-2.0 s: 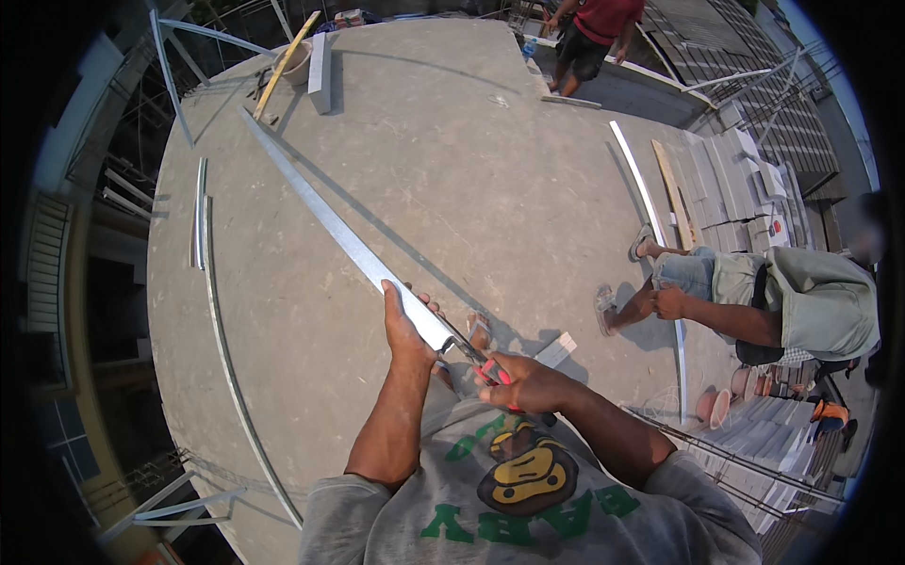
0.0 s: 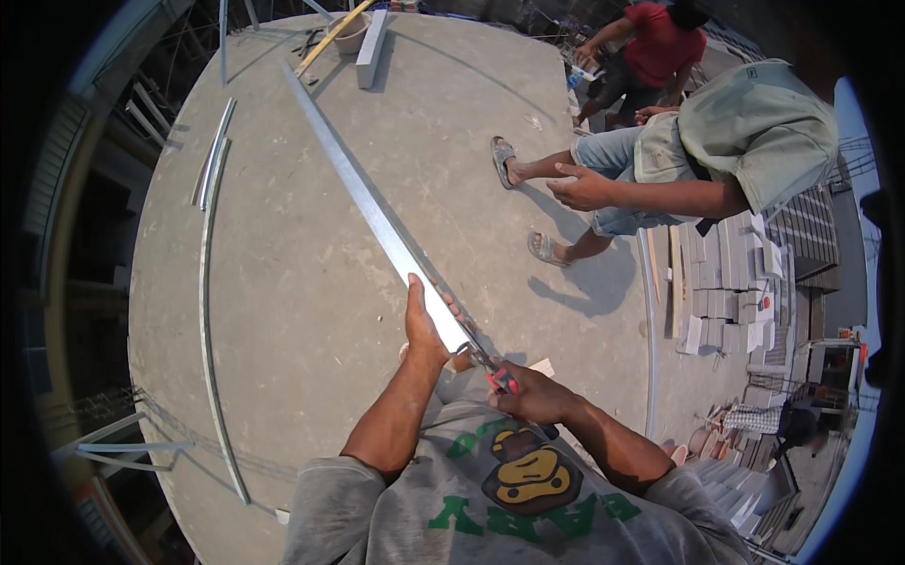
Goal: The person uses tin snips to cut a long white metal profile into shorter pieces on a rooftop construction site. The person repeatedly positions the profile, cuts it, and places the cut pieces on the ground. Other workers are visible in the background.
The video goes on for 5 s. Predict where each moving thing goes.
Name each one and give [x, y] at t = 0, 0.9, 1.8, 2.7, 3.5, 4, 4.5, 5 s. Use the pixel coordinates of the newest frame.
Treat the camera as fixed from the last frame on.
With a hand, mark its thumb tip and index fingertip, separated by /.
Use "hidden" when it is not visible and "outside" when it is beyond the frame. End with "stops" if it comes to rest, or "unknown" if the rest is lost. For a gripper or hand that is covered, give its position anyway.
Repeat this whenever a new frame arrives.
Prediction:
long silver metal profile: [379, 223] [384, 213] [387, 208] [393, 204] [395, 205] [403, 201] stops
red-handled tin snips: [493, 371] [501, 360] [504, 359] [504, 359] [517, 362] [508, 362] [504, 353] [507, 353]
left hand: [408, 273]/[437, 280] [414, 264]/[442, 266] [421, 264]/[446, 269] [427, 259]/[451, 266] [429, 260]/[452, 271] [431, 261]/[454, 264] stops
right hand: [490, 400]/[490, 378] [498, 388]/[494, 359] [502, 386]/[501, 368] [497, 384]/[498, 373] [516, 391]/[510, 371] [515, 387]/[520, 347] [511, 378]/[517, 331] [513, 378]/[517, 335]

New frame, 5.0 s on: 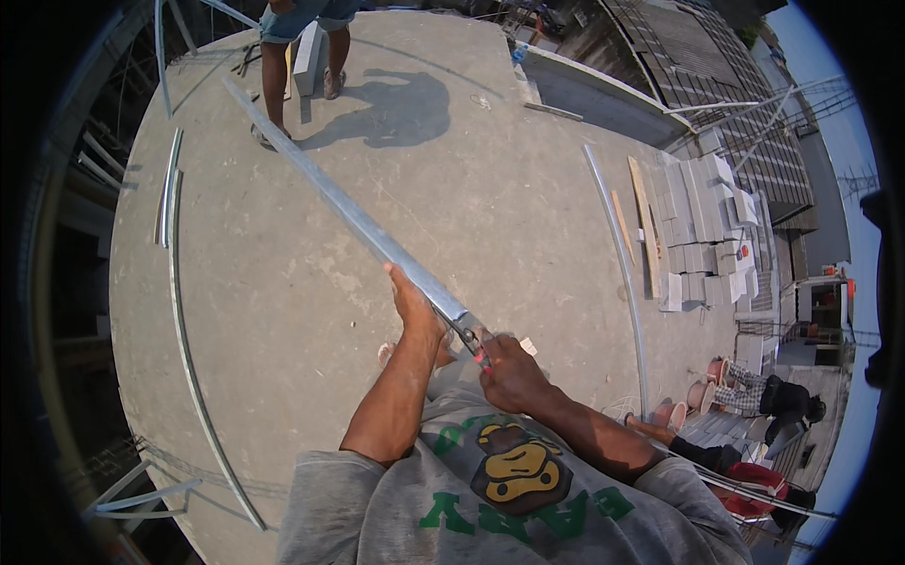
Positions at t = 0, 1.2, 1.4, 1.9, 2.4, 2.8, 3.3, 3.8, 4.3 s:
red-handled tin snips: [477, 350] [472, 350] [473, 351] [474, 351] [476, 350] [478, 348] [479, 348] [510, 370] [494, 355]
left hand: [389, 266]/[410, 264] [388, 267]/[416, 265] [388, 268]/[414, 266] [388, 267]/[418, 266] [387, 267]/[416, 265] [392, 265]/[417, 264] [394, 265]/[421, 270] [411, 250]/[428, 262] [393, 261]/[419, 259]
right hand: [486, 375]/[484, 331] [478, 376]/[487, 337] [479, 376]/[488, 338] [479, 375]/[486, 343] [483, 372]/[492, 349] [486, 370]/[496, 352] [489, 374]/[494, 355] [511, 400]/[509, 370] [505, 377]/[511, 339]

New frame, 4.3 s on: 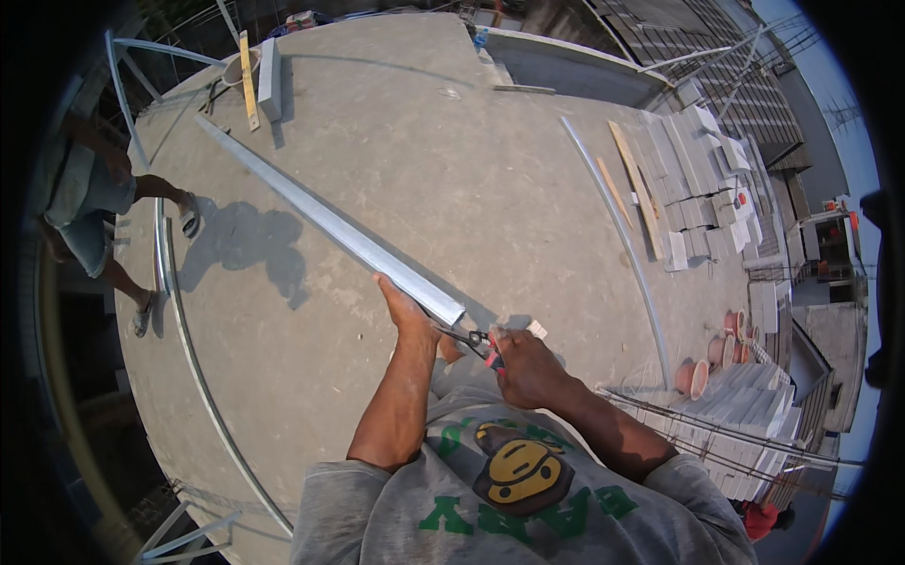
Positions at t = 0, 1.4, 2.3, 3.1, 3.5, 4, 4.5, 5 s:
long silver metal profile: [331, 226] [329, 231] [324, 233] [328, 233] [328, 230] [330, 229] [323, 229] [228, 247]
red-handled tin snips: [488, 352] [486, 353] [498, 363] [477, 359] [478, 354] [480, 353] [503, 371] [458, 280]
left hand: [374, 274]/[403, 266] [378, 278]/[395, 278] [374, 270]/[396, 271] [371, 280]/[392, 274] [372, 276]/[387, 273] [374, 274]/[389, 273] [362, 276]/[389, 274] [289, 324]/[320, 304]
right hand: [501, 372]/[502, 333] [489, 371]/[491, 351] [504, 390]/[495, 365] [473, 381]/[477, 353] [476, 376]/[482, 352] [480, 373]/[489, 354] [513, 401]/[504, 371] [456, 305]/[458, 286]

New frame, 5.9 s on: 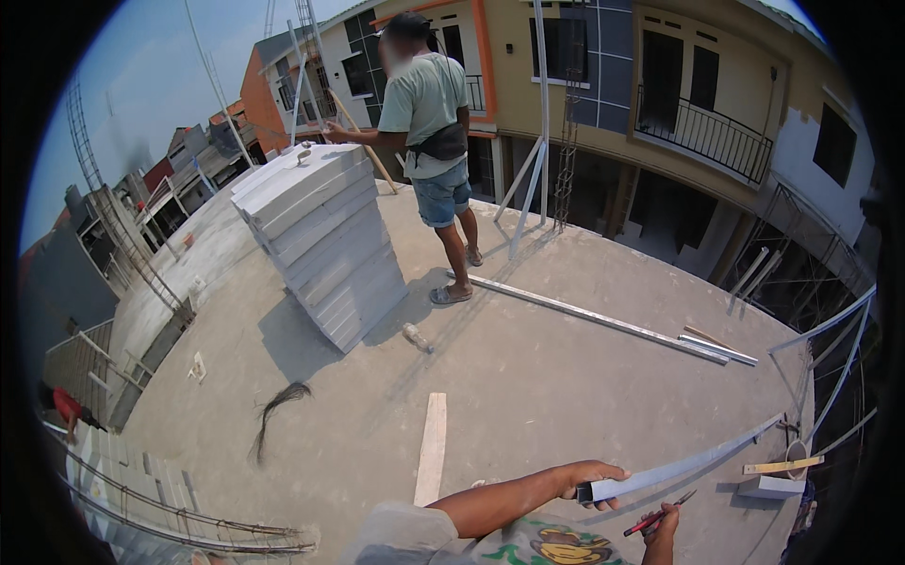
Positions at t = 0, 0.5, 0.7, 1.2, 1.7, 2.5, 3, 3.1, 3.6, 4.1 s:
long silver metal profile: [693, 465] [694, 442] [693, 440] [690, 438] [690, 444] [692, 448] [690, 449] [689, 448] [691, 446] [696, 453]
red-handled tin snips: [656, 518] [639, 511] [635, 517] [623, 519] [619, 526] [611, 536] [610, 534] [609, 536] [607, 535] [615, 542]
left hand: [627, 471]/[623, 491] [624, 442]/[622, 465] [622, 438]/[621, 462] [620, 432]/[615, 460] [620, 437]/[615, 465] [618, 446]/[616, 470] [616, 444]/[615, 468] [616, 444]/[616, 468] [617, 442]/[616, 467] [601, 447]/[606, 470]
right hand: [666, 505]/[662, 509] [625, 512]/[623, 516] [624, 515]/[622, 518] [616, 519]/[614, 524] [611, 523]/[610, 528] [602, 535]/[602, 541] [595, 542]/[598, 547] [594, 545]/[598, 549] [588, 551]/[596, 550] [602, 545]/[604, 555]

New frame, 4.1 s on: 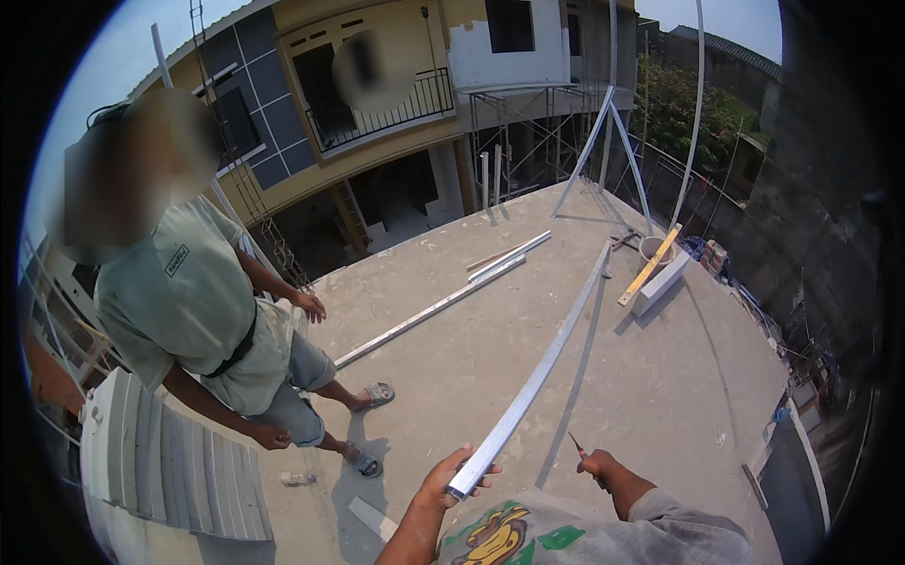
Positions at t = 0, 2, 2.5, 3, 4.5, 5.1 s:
long silver metal profile: [546, 367] [549, 384] [550, 380] [560, 341] [607, 113] [608, 121]
red-handled tin snips: [585, 458] [579, 361] [571, 371] [557, 396] [589, 238] [598, 259]
left hand: [465, 445]/[492, 451] [510, 468]/[504, 454] [505, 488]/[487, 465] [498, 540]/[470, 515] [614, 99]/[607, 89] [608, 105]/[608, 102]
right hand: [578, 470]/[590, 471] [582, 339]/[573, 352] [568, 352]/[559, 357] [550, 372]/[546, 375] [592, 215]/[603, 217] [602, 230]/[602, 243]

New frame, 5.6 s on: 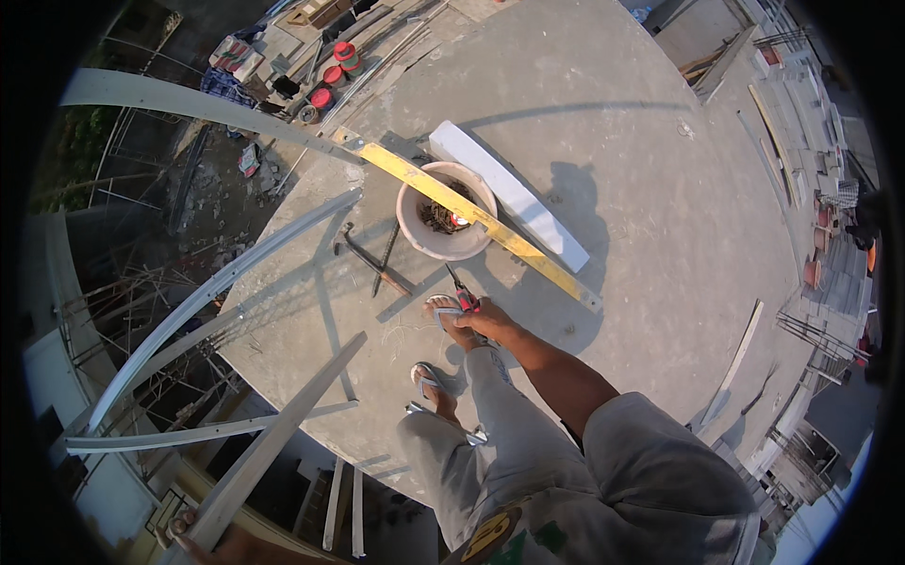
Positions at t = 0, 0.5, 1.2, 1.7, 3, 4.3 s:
long silver metal profile: [269, 445] [295, 377] [323, 389] [327, 384] hidden hidden
red-handled tin snips: [465, 297] [475, 277] hidden hidden [531, 456] [531, 456]
small nails: hidden hidden hidden hidden [799, 380] [813, 442]
left hand: [183, 537]/[164, 519] [378, 341]/[376, 344] [414, 355]/[414, 360] [415, 354]/[417, 360] [294, 368]/[295, 357] [198, 403]/[199, 389]
right hand: [458, 323]/[477, 308] [456, 291]/[464, 272] [436, 212]/[434, 207] [431, 215]/[434, 211] [810, 387]/[807, 377] [826, 445]/[833, 421]

